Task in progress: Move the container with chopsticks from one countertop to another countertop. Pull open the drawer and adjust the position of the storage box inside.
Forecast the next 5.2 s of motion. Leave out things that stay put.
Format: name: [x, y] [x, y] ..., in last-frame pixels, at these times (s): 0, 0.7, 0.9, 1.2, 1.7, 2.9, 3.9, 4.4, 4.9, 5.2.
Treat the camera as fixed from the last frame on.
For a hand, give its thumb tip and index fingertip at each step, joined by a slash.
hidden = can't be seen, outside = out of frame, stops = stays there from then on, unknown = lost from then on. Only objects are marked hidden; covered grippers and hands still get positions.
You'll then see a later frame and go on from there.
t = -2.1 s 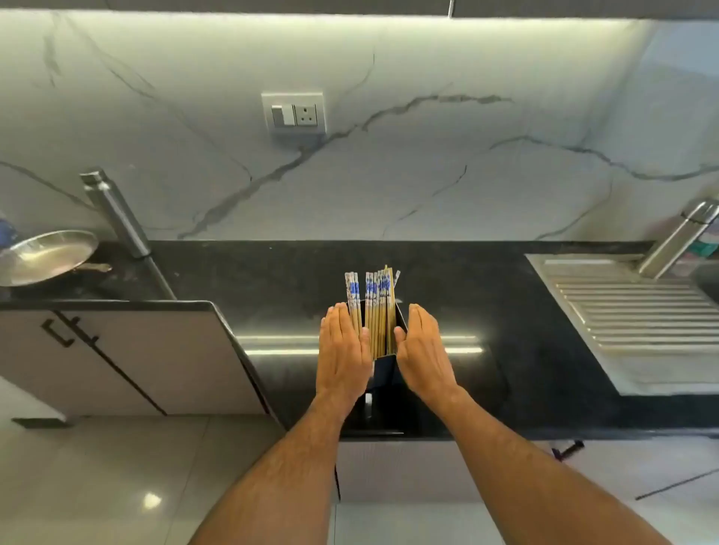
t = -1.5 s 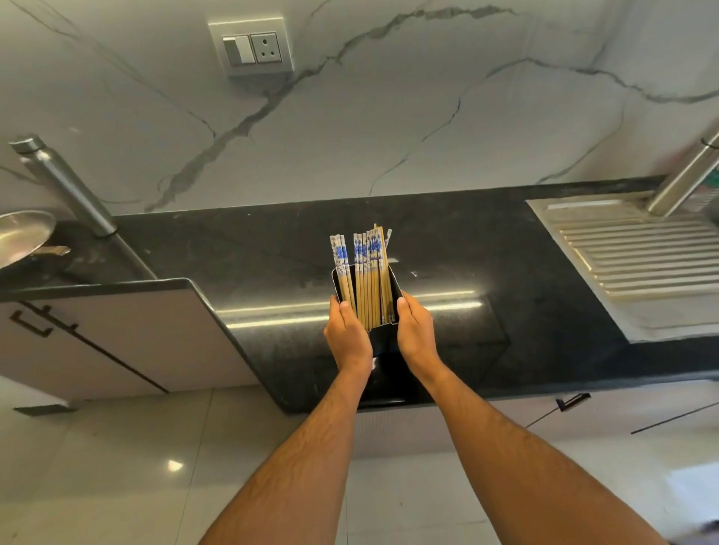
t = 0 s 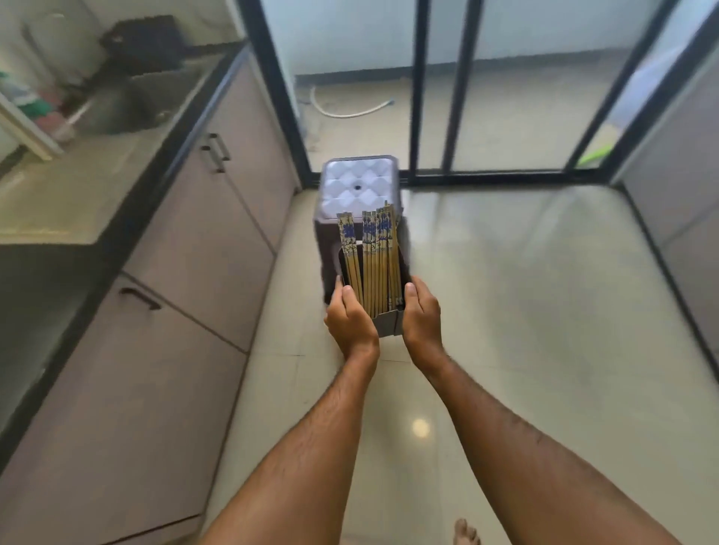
dark gray chopstick container: [375, 294] outside outside outside outside outside outside stops
left hand: [352, 287]/[354, 275] outside outside outside outside outside outside outside outside outside
right hand: [422, 283]/[410, 276] outside outside outside outside outside outside outside outside outside

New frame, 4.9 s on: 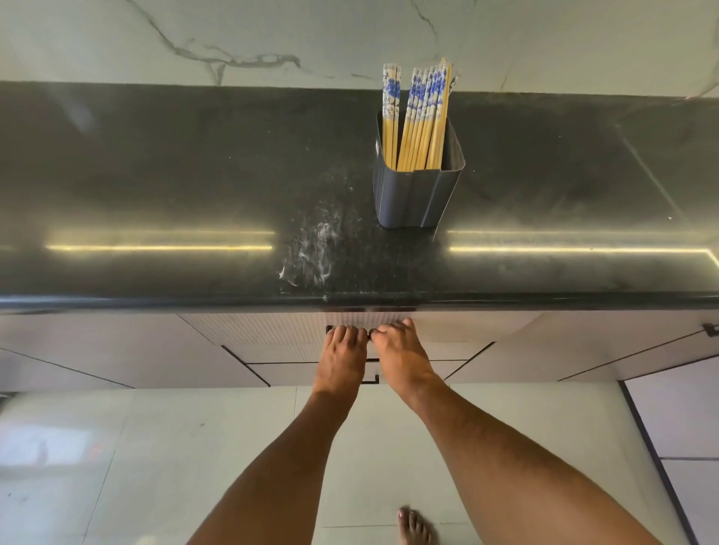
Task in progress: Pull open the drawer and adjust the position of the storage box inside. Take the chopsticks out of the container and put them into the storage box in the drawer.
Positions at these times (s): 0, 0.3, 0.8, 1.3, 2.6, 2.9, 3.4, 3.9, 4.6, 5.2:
kitchen drawer with black handle: [365, 334] [364, 337] [365, 361] [365, 386] [365, 383] [384, 375] stops
white slotted storage box: hidden [359, 317] [359, 317] [359, 317] [359, 317] [359, 317] [362, 439] [364, 460] [369, 502] [369, 502]
left hand: [359, 364]/[365, 336] [364, 404]/[367, 371] [358, 519]/[366, 471] outside outside outside outside outside [313, 471]/[265, 408] [334, 155]/[292, 73]
right hand: [379, 351]/[374, 319] [377, 392]/[375, 362] [388, 501]/[382, 471] outside outside outside outside/[459, 529] [462, 539]/[462, 518] [474, 452]/[502, 408] [458, 182]/[498, 112]

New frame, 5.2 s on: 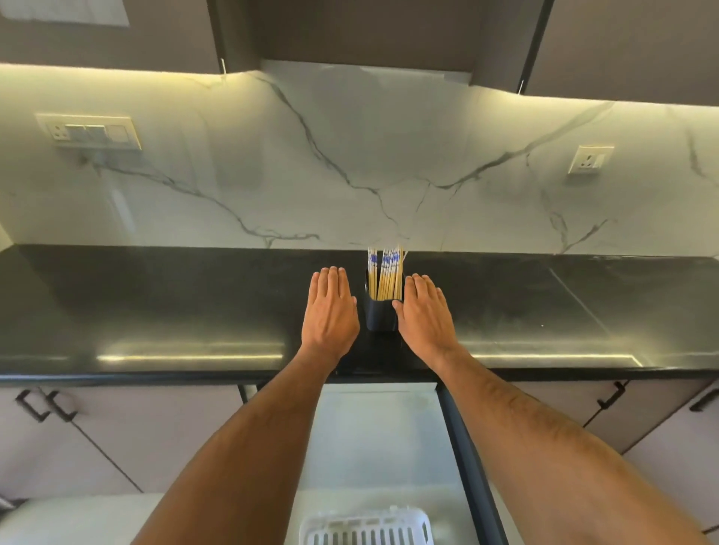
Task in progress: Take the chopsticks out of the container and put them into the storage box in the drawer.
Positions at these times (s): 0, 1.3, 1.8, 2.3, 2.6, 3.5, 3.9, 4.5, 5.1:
bunch of blue-patterned wooden chopsticks: hidden hidden hidden hidden [376, 278] [379, 275] [381, 275] [393, 239] [412, 235]
left hand: [351, 297]/[337, 271] [372, 262]/[370, 265] [374, 266]/[371, 266] [373, 268]/[372, 264] [371, 268]/[371, 264] [372, 265]/[376, 265] [377, 270]/[377, 272] [397, 244]/[402, 247] [418, 239]/[423, 243]
right hand: [397, 306]/[409, 281] [374, 254]/[380, 242] [375, 259]/[384, 242] [376, 258]/[385, 239] [374, 258]/[379, 240] [375, 256]/[378, 242] [374, 257]/[374, 252] [397, 208]/[400, 192] [412, 197]/[415, 177]

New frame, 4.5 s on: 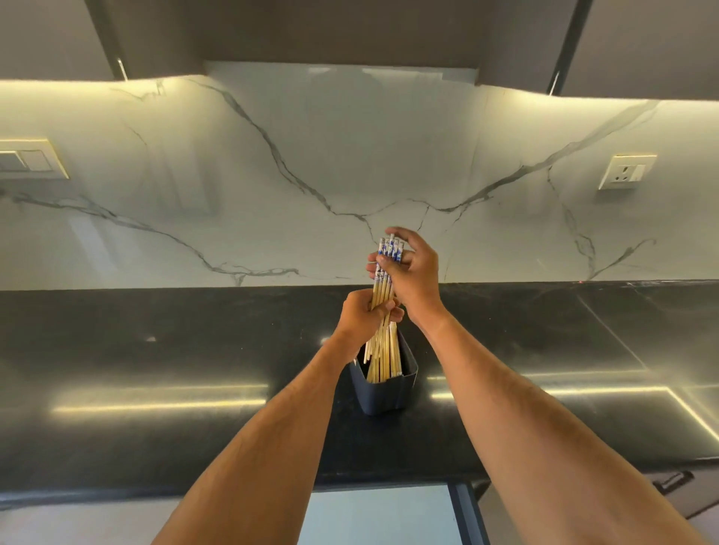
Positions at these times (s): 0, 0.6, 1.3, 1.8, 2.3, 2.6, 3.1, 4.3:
bunch of blue-patterned wooden chopsticks: [382, 299] [418, 318] [375, 456] outside outside outside outside outside
left hand: [388, 302]/[394, 306] [415, 310]/[424, 313] [383, 404]/[394, 404] outside/[339, 538] outside outside outside outside
right hand: [385, 257]/[388, 234] [404, 254]/[409, 221] [385, 328]/[394, 292] [408, 496]/[430, 459] outside outside outside outside

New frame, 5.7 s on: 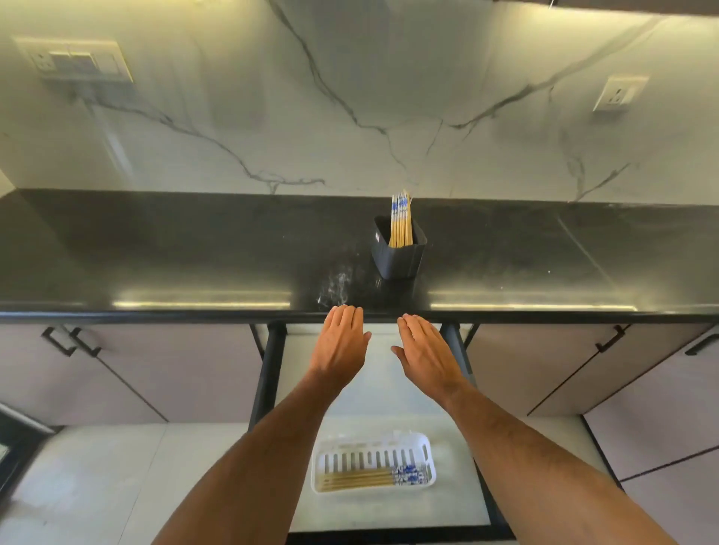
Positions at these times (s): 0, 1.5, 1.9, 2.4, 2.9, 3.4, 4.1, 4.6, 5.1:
bunch of blue-patterned wooden chopsticks: [400, 225] [396, 218] [392, 220] [390, 222] [387, 224] [386, 225] [393, 215] [401, 180] [406, 184]
left hand: [370, 329]/[359, 310] [393, 207]/[395, 203] [388, 207]/[389, 205] [388, 209]/[388, 204] [373, 207]/[373, 203] [374, 209]/[378, 205] [389, 200]/[388, 195] [403, 192]/[407, 195] [408, 201]/[412, 204]
right hand: [393, 348]/[403, 323] [401, 200]/[395, 210] [395, 210]/[391, 211] [393, 217]/[389, 214] [386, 220]/[385, 215] [388, 219]/[385, 217] [390, 198]/[392, 194] [404, 160]/[423, 112] [407, 159]/[418, 125]

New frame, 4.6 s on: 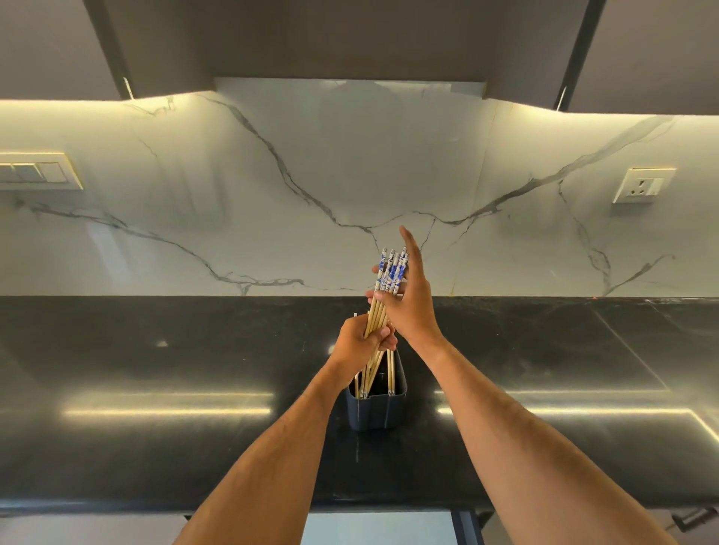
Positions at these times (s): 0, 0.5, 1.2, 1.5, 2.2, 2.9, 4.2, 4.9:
bunch of blue-patterned wooden chopsticks: [379, 315] [383, 328] [364, 398] [346, 469] outside outside outside outside
left hand: [382, 329]/[388, 333] [387, 350]/[392, 353] [363, 410]/[370, 418] [338, 487]/[341, 489] outside outside outside outside
right hand: [379, 292]/[402, 235] [381, 298]/[393, 256] [374, 361]/[392, 315] [360, 452]/[394, 399] outside outside outside outside

